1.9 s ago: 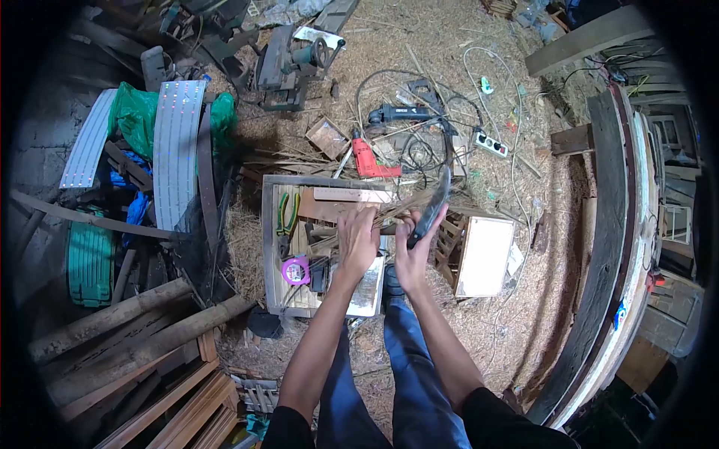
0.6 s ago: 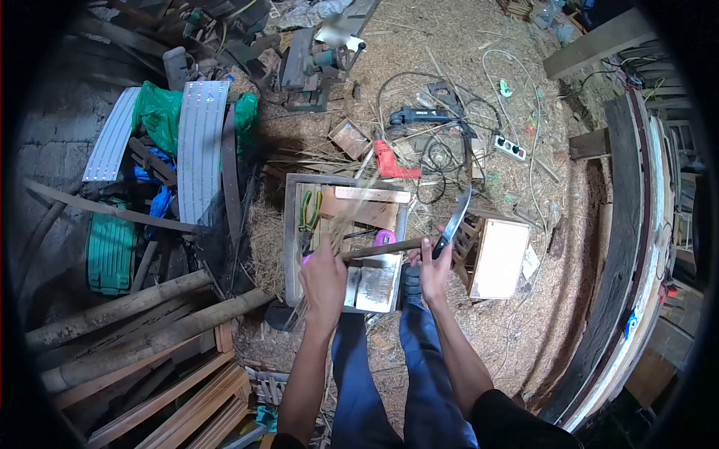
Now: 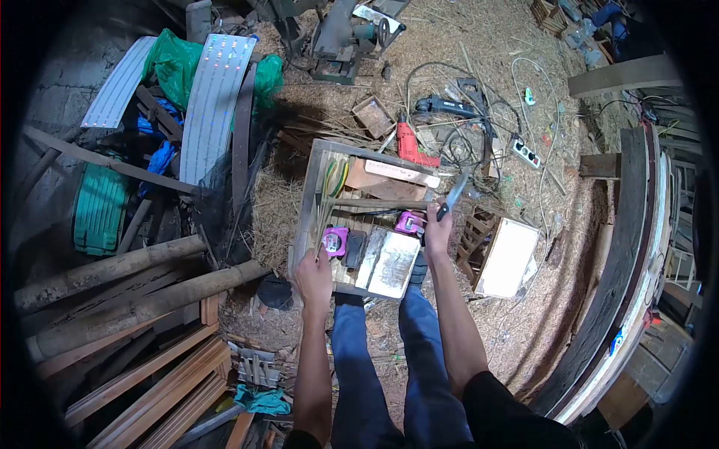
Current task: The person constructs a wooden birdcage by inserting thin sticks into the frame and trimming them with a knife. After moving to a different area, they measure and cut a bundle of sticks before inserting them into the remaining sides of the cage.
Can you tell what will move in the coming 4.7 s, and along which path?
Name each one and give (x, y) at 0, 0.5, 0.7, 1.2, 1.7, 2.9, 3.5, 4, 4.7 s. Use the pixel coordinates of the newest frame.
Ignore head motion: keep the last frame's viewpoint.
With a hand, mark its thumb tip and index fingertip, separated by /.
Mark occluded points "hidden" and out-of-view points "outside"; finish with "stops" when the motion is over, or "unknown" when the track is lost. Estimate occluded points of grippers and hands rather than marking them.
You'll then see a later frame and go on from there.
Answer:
black-handled knife: (452, 198) (418, 209) (404, 202) (408, 199) (442, 216) hidden outside outside outside
bundle of thin bamboo sticks: (322, 230) (344, 236) (350, 233) (355, 225) (367, 230) outside outside outside outside
pink tape measure: (410, 223) (410, 223) (410, 223) (404, 219) (420, 237) outside outside outside outside
left hand: (323, 244)/(316, 251) (343, 256)/(338, 254) (349, 251)/(342, 249) (358, 242)/(350, 236) (369, 247)/(362, 247) outside/(488, 445) outside outside outside
right hand: (432, 200)/(436, 196) (413, 225)/(420, 220) (401, 218)/(413, 214) (396, 220)/(418, 215) (405, 232)/(426, 234) outside outside outside outside

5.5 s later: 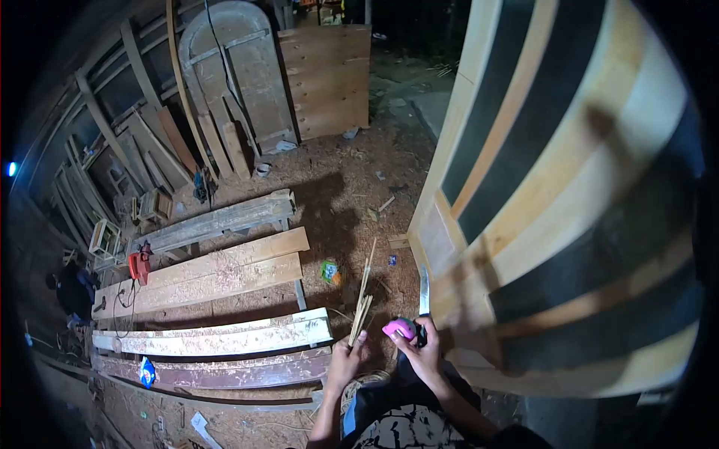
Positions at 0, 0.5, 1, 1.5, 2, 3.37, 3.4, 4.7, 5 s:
black-handled knife: (424, 301) (377, 153) (329, 71) (261, 81) (203, 107) (86, 193) (85, 195) (96, 262) (94, 262)
bundle of thin bamboo sticks: (358, 320) (343, 185) (305, 85) (253, 95) (200, 117) (88, 194) (87, 196) (102, 260) (102, 261)
pink tape measure: (400, 330) (370, 183) (322, 88) (262, 92) (211, 111) (93, 191) (92, 194) (102, 258) (102, 258)
left hand: (365, 330)/(366, 344) (350, 195)/(352, 206) (306, 92)/(308, 98) (257, 97)/(261, 101) (207, 115)/(210, 117) (91, 191)/(93, 192) (91, 192)/(93, 194) (103, 256)/(105, 258) (104, 257)/(105, 258)
right hand: (394, 333)/(412, 329) (367, 174)/(375, 172) (318, 79)/(326, 79) (258, 87)/(263, 87) (208, 105)/(209, 109) (90, 189)/(91, 192) (90, 190)/(90, 194) (99, 258)/(98, 261) (96, 257)/(91, 262)

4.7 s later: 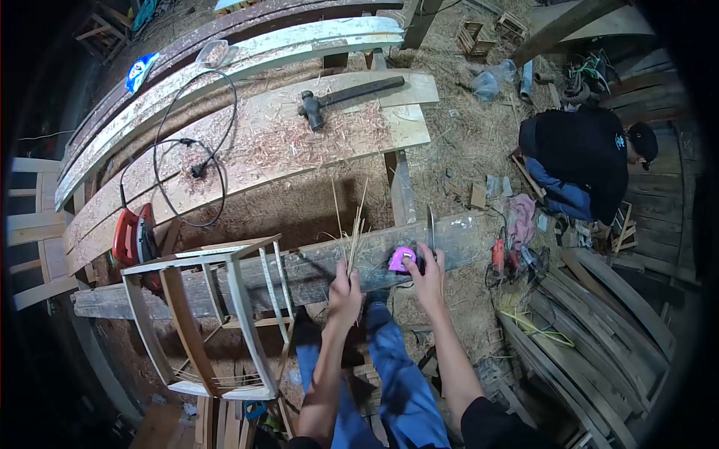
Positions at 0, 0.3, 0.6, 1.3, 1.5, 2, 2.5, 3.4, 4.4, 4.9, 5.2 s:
black-handled knife: (431, 233) (432, 234) (428, 241) (384, 251) (383, 245) (378, 244) (372, 246) (420, 234) (430, 237) stops
single thin bamboo stick: hidden hidden hidden hidden hidden hidden (344, 249) (374, 222) (403, 237) (425, 251) (427, 256)
left hand: (355, 267)/(351, 261) (355, 261)/(358, 260) (350, 250)/(355, 253) (358, 251)/(355, 246) (348, 257)/(339, 244) (344, 262)/(339, 256) (338, 266)/(335, 261) (361, 268)/(360, 265) (366, 285)/(365, 277) (362, 279)/(361, 274) (361, 282)/(360, 279)
right hand: (411, 255)/(420, 241) (433, 255)/(449, 227) (417, 264)/(435, 247) (367, 276)/(393, 256) (366, 268)/(391, 253) (362, 268)/(379, 257) (359, 268)/(374, 255) (422, 257)/(434, 244) (374, 277)/(375, 268) (377, 269)/(384, 261) (376, 275)/(381, 268)

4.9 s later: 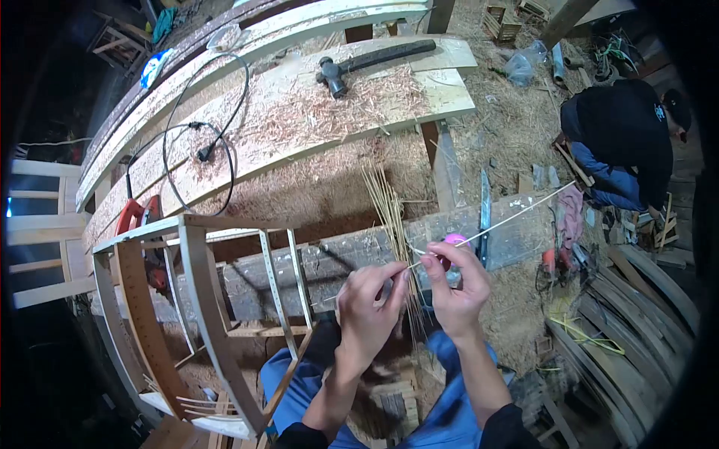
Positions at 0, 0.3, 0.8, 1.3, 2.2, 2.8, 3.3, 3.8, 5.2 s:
single thin bamboo stick: (491, 228) (495, 233) (519, 310) (356, 424) hidden hidden hidden hidden hidden
wooden birdcage frame: (202, 320) (202, 320) (202, 320) (202, 320) (224, 326) (248, 299) (254, 290) (247, 296) (296, 405)
left hand: (401, 273)/(399, 266) (399, 277)/(398, 272) (404, 340)/(405, 329) (329, 416)/(328, 414) (241, 359)/(233, 355) (251, 340)/(242, 332) (251, 334)/(238, 323) (250, 341)/(247, 330) (253, 399)/(231, 383)
right hand: (423, 256)/(433, 243) (421, 265)/(429, 254) (437, 334)/(458, 315) (349, 433)/(348, 420) (321, 368)/(335, 358) (356, 356)/(367, 351) (355, 355)/(368, 347) (355, 362)/(366, 346) (350, 414)/(353, 391)

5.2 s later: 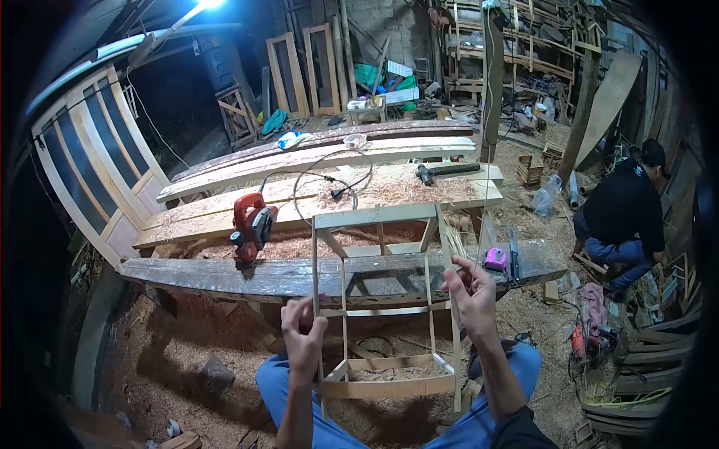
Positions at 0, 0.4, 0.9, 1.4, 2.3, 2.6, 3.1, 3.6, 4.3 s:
wooden birdcage frame: (385, 303) (383, 304) (378, 289) (364, 304) (352, 278) (382, 254) (391, 263) (373, 276) (384, 255)
left hand: (325, 319)/(319, 289) (326, 323)/(310, 271) (318, 294)/(301, 254) (303, 321)/(276, 294) (224, 381)/(251, 378) (284, 334)/(300, 334) (298, 338)/(318, 321) (268, 368)/(263, 333) (301, 321)/(292, 294)
right hand: (447, 269)/(448, 257) (446, 272)/(455, 248) (441, 311)/(458, 273) (450, 316)/(452, 296) (460, 352)/(456, 342) (459, 331)/(463, 318) (461, 329)/(484, 286) (456, 365)/(480, 307) (462, 300)/(477, 258)

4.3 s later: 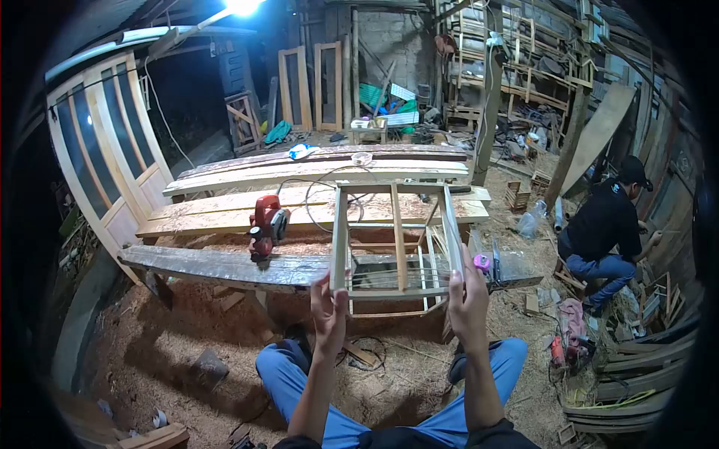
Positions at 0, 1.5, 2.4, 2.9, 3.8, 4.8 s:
wooden birdcage frame: (395, 247) (220, 149) (223, 173) (224, 166) stops
left hand: (341, 284)/(330, 267) (150, 140)/(158, 148) (184, 164)/(187, 168) (185, 160)/(187, 159) (176, 228)/(178, 229) (319, 201)/(324, 202)
right hand: (457, 270)/(467, 244) (220, 98)/(238, 97) (222, 152)/(233, 147) (219, 142)/(228, 140) (184, 231)/(188, 230) (344, 196)/(351, 192)

